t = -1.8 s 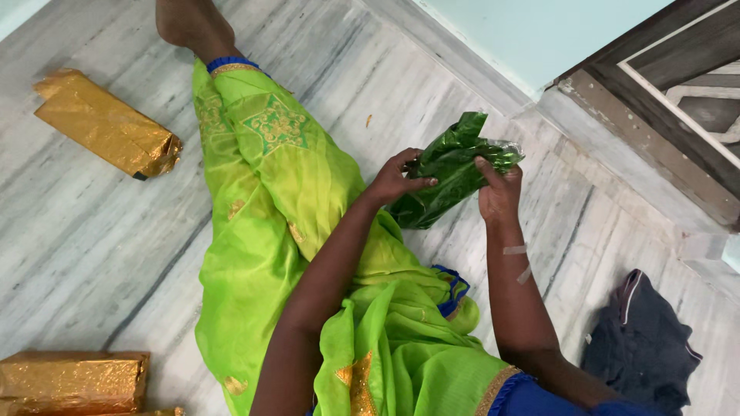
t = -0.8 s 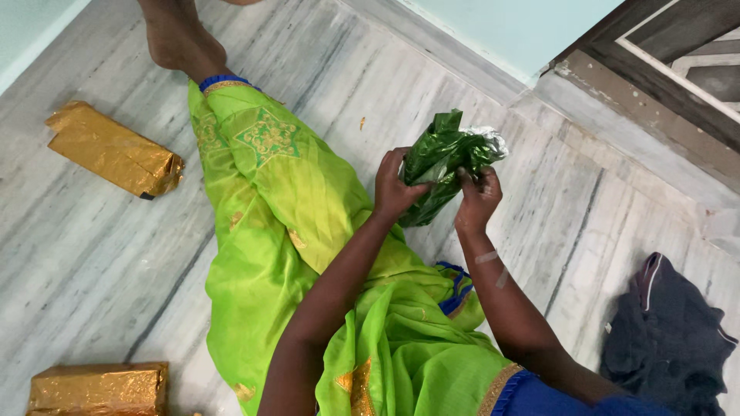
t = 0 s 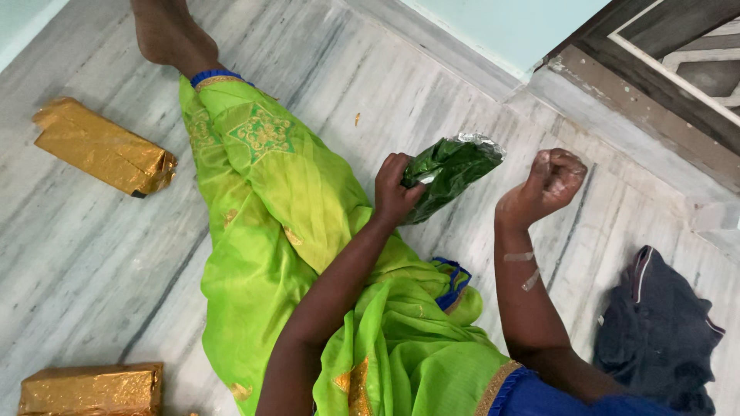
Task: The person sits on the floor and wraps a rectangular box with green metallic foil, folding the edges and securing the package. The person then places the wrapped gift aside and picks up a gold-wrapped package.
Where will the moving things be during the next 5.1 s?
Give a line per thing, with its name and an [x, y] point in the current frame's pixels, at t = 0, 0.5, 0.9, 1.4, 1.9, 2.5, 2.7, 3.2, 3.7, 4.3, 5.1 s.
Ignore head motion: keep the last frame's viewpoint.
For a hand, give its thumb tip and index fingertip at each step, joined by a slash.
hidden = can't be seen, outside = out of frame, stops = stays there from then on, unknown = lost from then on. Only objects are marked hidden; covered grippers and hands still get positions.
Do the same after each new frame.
green foil-wrapped box: [449, 176] [443, 172] [440, 172] [443, 176] [443, 172] [432, 170] [432, 170] [430, 167] [430, 169] [433, 177] [416, 194]
left hand: [423, 183]/[413, 168] [423, 172]/[415, 161] [434, 172]/[420, 160] [430, 179]/[421, 163] [425, 176]/[418, 156] [417, 176]/[418, 160] [426, 175]/[419, 157] [425, 175]/[419, 156] [418, 181]/[418, 157] [416, 184]/[420, 161] [464, 137]/[466, 116]
right hand: [542, 154]/[550, 163] [461, 173]/[476, 170] [452, 177]/[470, 175] [487, 150]/[494, 148] [460, 178]/[481, 161] [444, 179]/[448, 172] [445, 177]/[449, 170] [432, 180]/[435, 172] [444, 176]/[455, 161] [493, 140]/[491, 130] [426, 181]/[426, 173]

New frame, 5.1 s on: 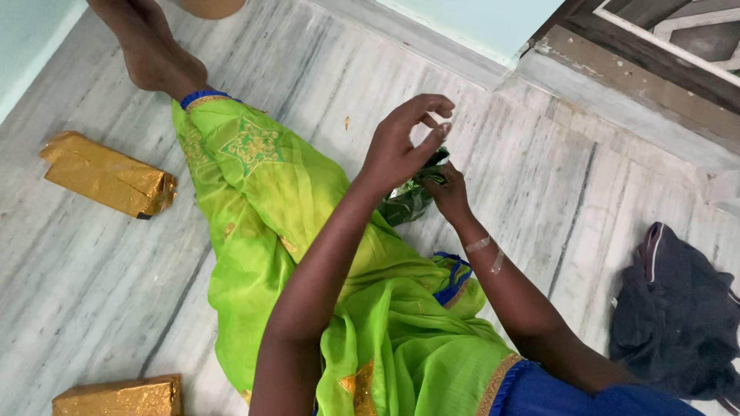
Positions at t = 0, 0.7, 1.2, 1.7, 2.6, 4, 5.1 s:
green foil-wrapped box: [412, 194] [410, 199] [416, 182] [413, 172] [424, 170] [412, 189] [416, 193]
left hand: [443, 133]/[443, 112] [443, 163]/[437, 156] [410, 199]/[397, 132] [396, 178]/[390, 160] [414, 192]/[419, 174] [408, 175]/[407, 143] [402, 190]/[415, 166]
right hand: [421, 180]/[420, 172] [421, 183]/[420, 170] [425, 178]/[423, 164] [431, 169]/[425, 159] [429, 177]/[430, 164] [427, 169]/[429, 155] [415, 193]/[411, 183]

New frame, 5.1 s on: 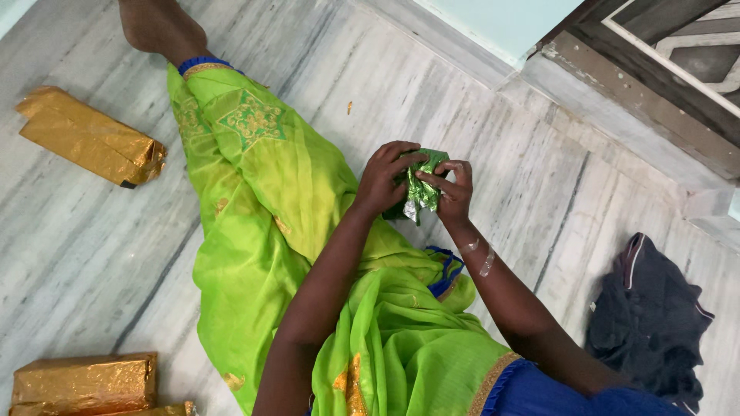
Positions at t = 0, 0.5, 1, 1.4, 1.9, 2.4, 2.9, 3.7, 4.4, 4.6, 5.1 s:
right hand: [420, 182]/[418, 172] [428, 184]/[411, 183] [422, 192]/[414, 180] [437, 185]/[439, 168] [419, 197]/[421, 164] [424, 190]/[423, 166] [438, 177]/[432, 161] [439, 175]/[438, 151] [440, 177]/[441, 175] stops

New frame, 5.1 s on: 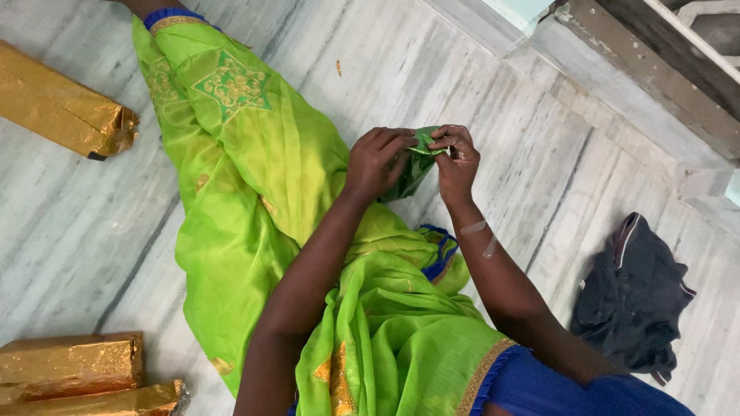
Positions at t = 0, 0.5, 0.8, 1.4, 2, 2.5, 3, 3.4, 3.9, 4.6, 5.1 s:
green foil-wrapped box: [415, 162] [415, 158] [412, 159] [411, 178] [403, 179] [402, 159] [378, 82] [372, 122] [369, 123] [374, 124] [358, 134]
clear tape strip: [490, 247] [490, 247] [490, 247] [490, 247] [490, 247] [490, 247] [490, 247] [490, 247] [487, 168] [515, 164] hidden
left hand: [404, 154]/[412, 142] [405, 159]/[408, 142] [401, 152]/[404, 143] [400, 164]/[411, 156] [404, 163]/[387, 141] [408, 167]/[396, 138] [407, 145]/[400, 124] [441, 204]/[452, 195] [439, 207]/[447, 198] [441, 193]/[442, 185] [443, 183]/[443, 177]
right hand: [433, 149]/[433, 149] [429, 140]/[434, 146] [424, 138]/[427, 144] [421, 156]/[433, 130] [415, 159]/[414, 144] [416, 169]/[407, 138] [423, 95]/[422, 94] [410, 139]/[405, 140] [405, 139]/[400, 140] [408, 137]/[405, 144] [389, 165]/[392, 156]

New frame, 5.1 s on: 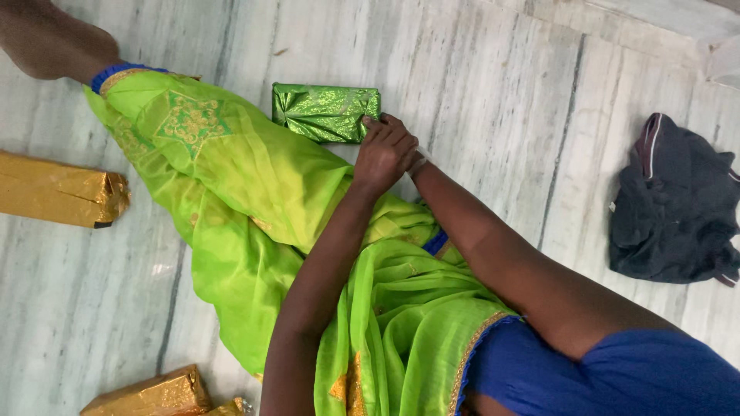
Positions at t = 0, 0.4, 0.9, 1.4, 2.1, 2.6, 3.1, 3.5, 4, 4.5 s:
left hand: [412, 146]/[410, 140] [342, 108]/[340, 106] [372, 123]/[375, 117] [363, 120]/[365, 109] [364, 131]/[362, 129] [352, 116]/[349, 116] [365, 129]/[359, 122] [354, 118]/[348, 115] [359, 124]/[362, 122] [351, 129]/[362, 122]

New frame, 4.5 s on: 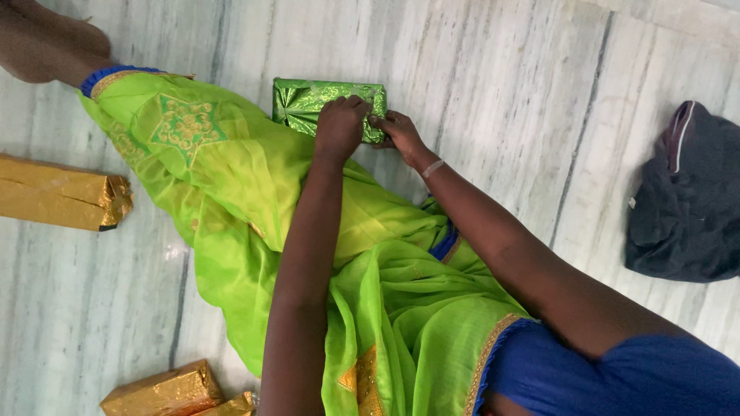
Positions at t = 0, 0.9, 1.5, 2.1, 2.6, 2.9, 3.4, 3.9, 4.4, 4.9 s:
left hand: [356, 118]/[368, 109] [368, 119]/[367, 98] [363, 96]/[363, 92] [369, 112]/[370, 107] [368, 116]/[368, 109] [368, 116]/[369, 109] [365, 122]/[375, 104] [370, 137]/[374, 105] stops
right hand: [373, 118]/[373, 118] [374, 116]/[371, 117] [373, 116]/[370, 117] [375, 118]/[372, 117] [375, 120]/[372, 118] [376, 120]/[373, 118] [376, 115]/[372, 114] [380, 110]/[374, 112] [382, 106]/[373, 112] [385, 94]/[373, 106]

